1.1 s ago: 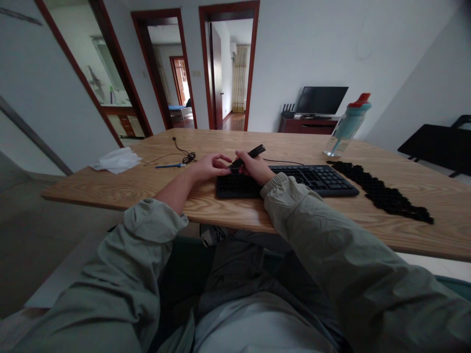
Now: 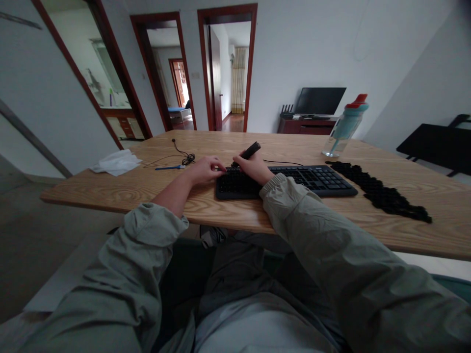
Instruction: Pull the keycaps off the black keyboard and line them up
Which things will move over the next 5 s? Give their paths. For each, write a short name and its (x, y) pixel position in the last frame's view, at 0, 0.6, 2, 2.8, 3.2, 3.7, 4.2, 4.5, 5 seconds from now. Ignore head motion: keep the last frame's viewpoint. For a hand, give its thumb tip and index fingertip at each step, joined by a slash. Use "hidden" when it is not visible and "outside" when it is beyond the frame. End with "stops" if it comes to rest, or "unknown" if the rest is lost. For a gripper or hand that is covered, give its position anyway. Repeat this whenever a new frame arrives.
black-handled keycap puller: (246, 156) (243, 159) hidden (230, 150) (230, 148) (248, 150) (278, 139) (288, 141) (291, 143)
black keycap: hidden hidden hidden hidden hidden hidden (258, 161) (269, 167) hidden
left hand: (221, 174)/(225, 174) (221, 175)/(225, 176) (225, 176)/(227, 174) (226, 172)/(230, 172) (228, 172)/(231, 171) (232, 168)/(232, 168) (223, 161)/(222, 164) stops

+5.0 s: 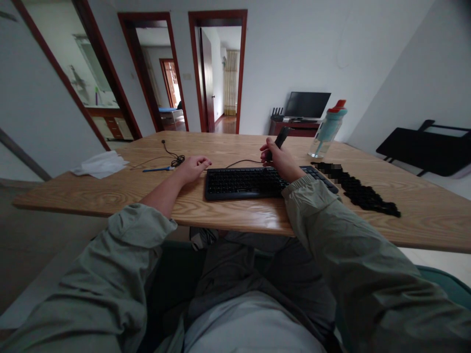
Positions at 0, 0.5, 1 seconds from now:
black-handled keycap puller: (277, 145) (287, 148) (292, 149)
right hand: (268, 134)/(263, 151) (277, 139)/(272, 152) (280, 142)/(277, 149)

